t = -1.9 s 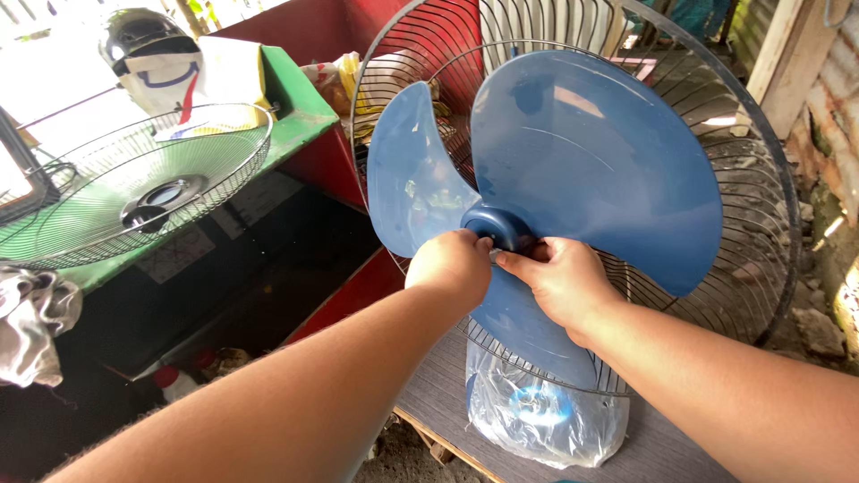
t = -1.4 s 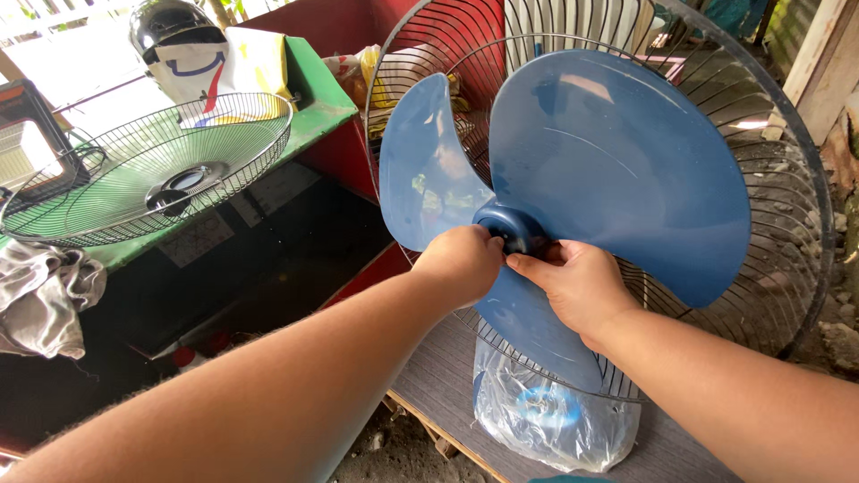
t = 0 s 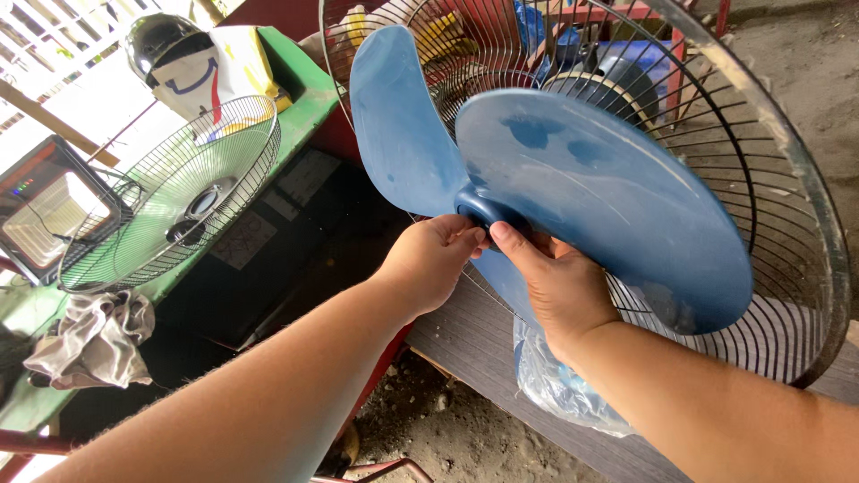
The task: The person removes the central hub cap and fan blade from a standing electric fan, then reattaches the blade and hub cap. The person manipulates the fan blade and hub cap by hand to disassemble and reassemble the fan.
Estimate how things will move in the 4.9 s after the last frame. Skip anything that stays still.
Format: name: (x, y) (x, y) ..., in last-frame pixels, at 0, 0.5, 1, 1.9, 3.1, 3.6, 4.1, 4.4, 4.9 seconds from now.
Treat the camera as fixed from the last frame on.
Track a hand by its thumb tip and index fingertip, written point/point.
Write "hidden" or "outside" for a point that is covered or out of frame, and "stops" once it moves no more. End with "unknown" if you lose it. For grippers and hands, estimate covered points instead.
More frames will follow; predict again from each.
blue three-bladed fan propeller: (517, 201) (511, 198) (521, 194) (519, 203) (515, 192) (509, 196) (500, 199) (489, 194) (470, 195)
left hand: (481, 231)/(485, 242) (474, 226)/(468, 249) (483, 221)/(502, 243) (510, 226)/(512, 252) (496, 248)/(494, 253) (497, 238)/(485, 266) (478, 263)/(458, 250) (458, 224)/(486, 228) (447, 211)/(511, 216)
right hand: (501, 229)/(494, 215) (492, 235)/(494, 219) (511, 235)/(506, 229) (506, 235)/(511, 249) (501, 235)/(512, 252) (504, 235)/(520, 254) (498, 236)/(530, 245) (491, 246)/(542, 226) (448, 265)/(467, 180)

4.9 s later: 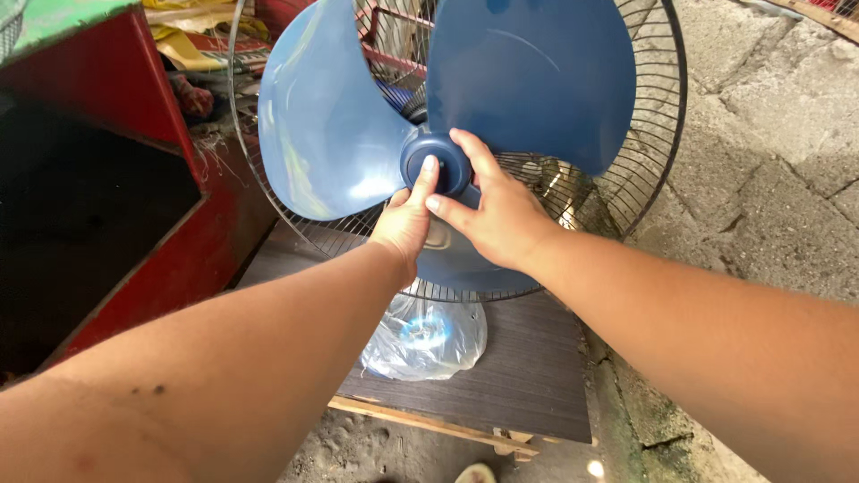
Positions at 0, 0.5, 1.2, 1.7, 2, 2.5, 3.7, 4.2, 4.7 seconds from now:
left hand: (428, 159)/(431, 188) (399, 175)/(423, 206) (416, 180)/(401, 111) (424, 219)/(416, 146) (428, 201)/(410, 148) (422, 213)/(415, 162) (434, 218)/(403, 151) (434, 219)/(400, 233) (451, 178)/(451, 196)
right hand: (433, 205)/(457, 133) (423, 195)/(457, 196) (425, 196)/(461, 201) (427, 199)/(461, 202) (431, 202)/(468, 203) (429, 201)/(470, 201) (431, 204)/(480, 196) (444, 195)/(471, 189) (458, 172)/(482, 176)

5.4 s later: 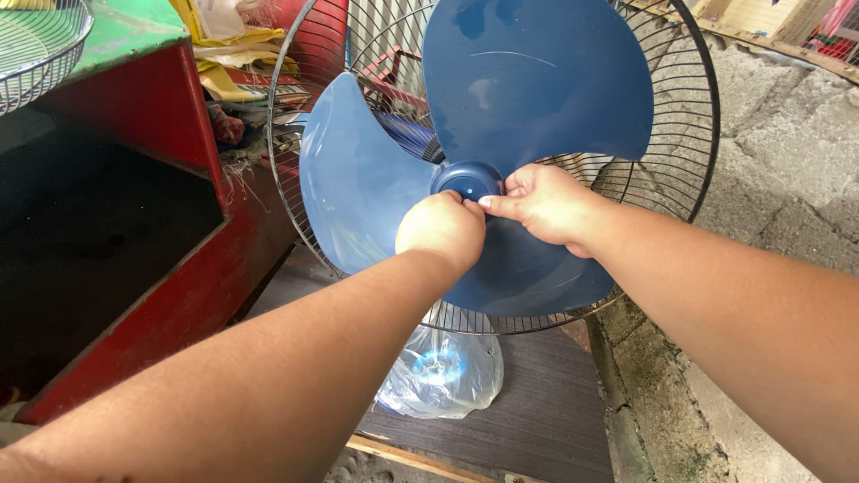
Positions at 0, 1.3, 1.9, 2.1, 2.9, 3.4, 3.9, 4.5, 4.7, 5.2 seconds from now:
left hand: (468, 203)/(461, 215) (458, 200)/(453, 220) (458, 202)/(449, 225) (457, 200)/(447, 225) (460, 204)/(454, 227) (461, 205)/(452, 229) (458, 201)/(452, 226) (464, 220)/(453, 226) (455, 202)/(448, 226) (457, 228)/(450, 223)
right hand: (484, 204)/(492, 202) (492, 182)/(471, 194) (487, 166)/(467, 185) (487, 158)/(466, 184) (493, 165)/(470, 187) (494, 165)/(466, 190) (483, 174)/(463, 196) (479, 180)/(457, 198) (481, 183)/(461, 199) (484, 186)/(463, 203)

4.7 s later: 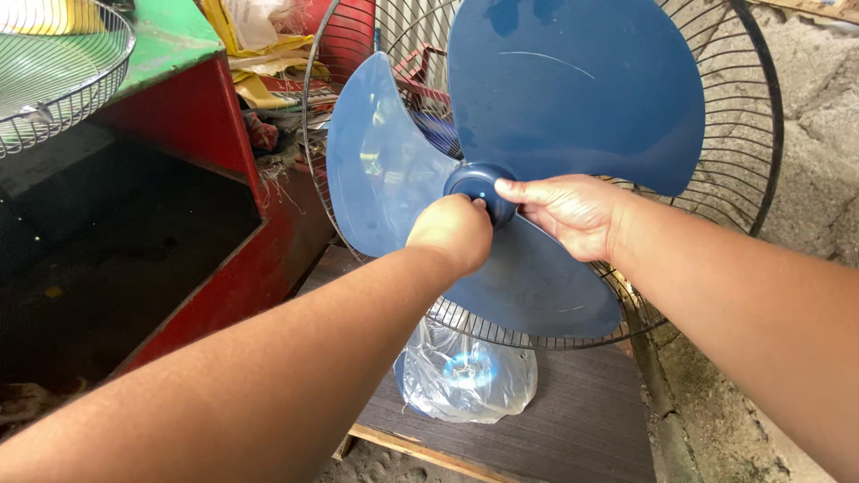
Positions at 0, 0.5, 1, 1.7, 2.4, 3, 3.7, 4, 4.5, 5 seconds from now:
left hand: (477, 202)/(470, 227) (479, 229)/(472, 224) (477, 231)/(471, 223) (477, 209)/(470, 231) (473, 212)/(472, 226) (458, 199)/(414, 224) (518, 215)/(436, 214) (523, 214)/(440, 206) (529, 203)/(449, 202) (522, 191)/(464, 203)
right hand: (503, 183)/(483, 199) (505, 186)/(485, 203) (504, 188)/(487, 206) (507, 189)/(490, 205) (514, 202)/(500, 207) (514, 256)/(499, 245) (482, 302)/(503, 259) (498, 284)/(508, 251) (502, 291)/(495, 260) (516, 289)/(507, 258)

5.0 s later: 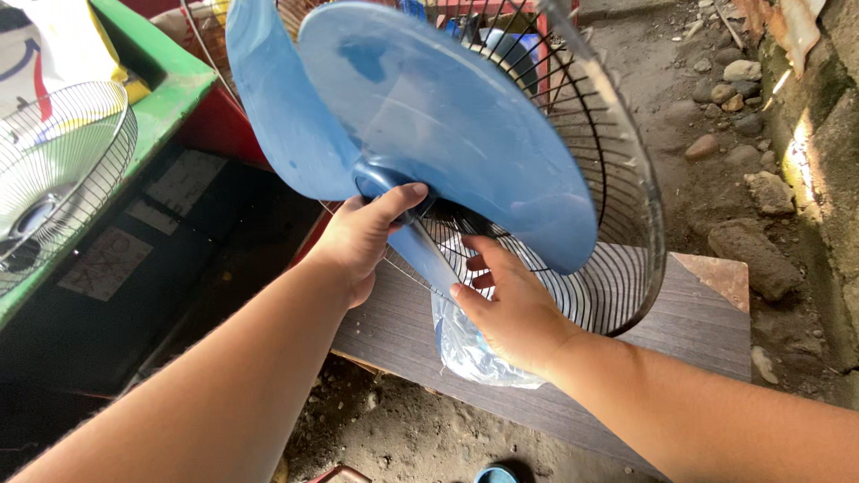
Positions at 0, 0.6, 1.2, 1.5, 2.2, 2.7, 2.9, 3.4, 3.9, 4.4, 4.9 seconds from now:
blue three-bladed fan propeller: (403, 172) (399, 169) (411, 177) (400, 181) (396, 188) (391, 194) (387, 201) (393, 210) (383, 207) (400, 190) (408, 193)
left hand: (422, 189)/(407, 193) (417, 184)/(415, 195) (405, 189)/(382, 204) (400, 197)/(389, 206) (412, 192)/(366, 209) (359, 178)/(399, 201) (357, 188)/(395, 207) (361, 178)/(402, 196) (338, 192)/(389, 198) (428, 203)/(375, 196) (450, 208)/(372, 212)
right hand: (453, 291)/(469, 245) (446, 274)/(451, 241) (449, 260)/(444, 223) (481, 121)/(473, 122) (584, 33)/(561, 58) (501, 153)/(486, 173) (482, 172)/(473, 189) (465, 190)/(462, 207) (469, 193)/(464, 210) (478, 170)/(474, 200) (532, 146)/(525, 176)

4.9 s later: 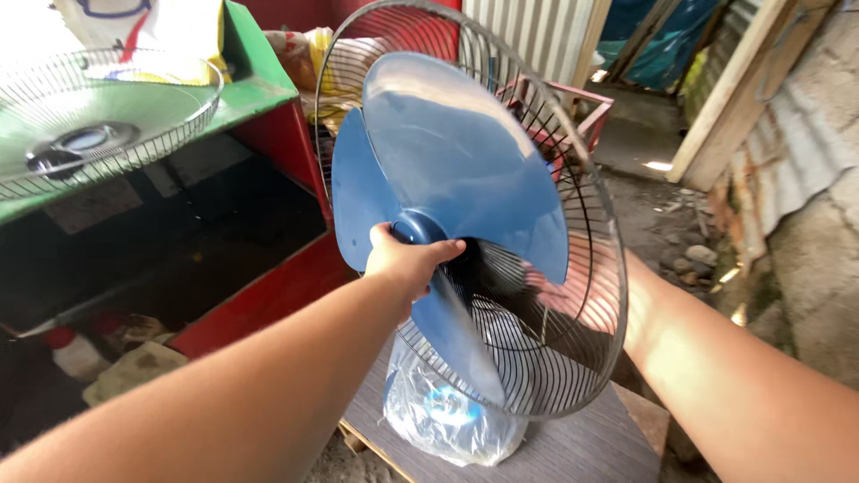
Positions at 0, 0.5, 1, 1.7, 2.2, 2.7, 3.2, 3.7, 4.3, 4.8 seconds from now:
blue three-bladed fan propeller: (427, 225) (439, 213) (440, 209) (436, 213) (432, 224) (431, 234) (432, 235) (429, 237) (428, 234) (422, 233)
left hand: (459, 248)/(388, 231) (444, 235)/(411, 223) (422, 227)/(428, 241) (410, 239)/(417, 248) (391, 257)/(405, 204) (386, 277)/(418, 216) (385, 283)/(395, 236) (383, 290)/(407, 224) (395, 268)/(412, 208) (406, 249)/(418, 221)
right hand: (539, 224)/(527, 245) (730, 265)/(680, 308) (441, 251)/(452, 242) (405, 257)/(476, 238) (403, 262)/(455, 266) (403, 278)/(458, 258) (412, 278)/(465, 259) (412, 276)/(476, 266) (387, 266)/(456, 262) (397, 264)/(425, 271)

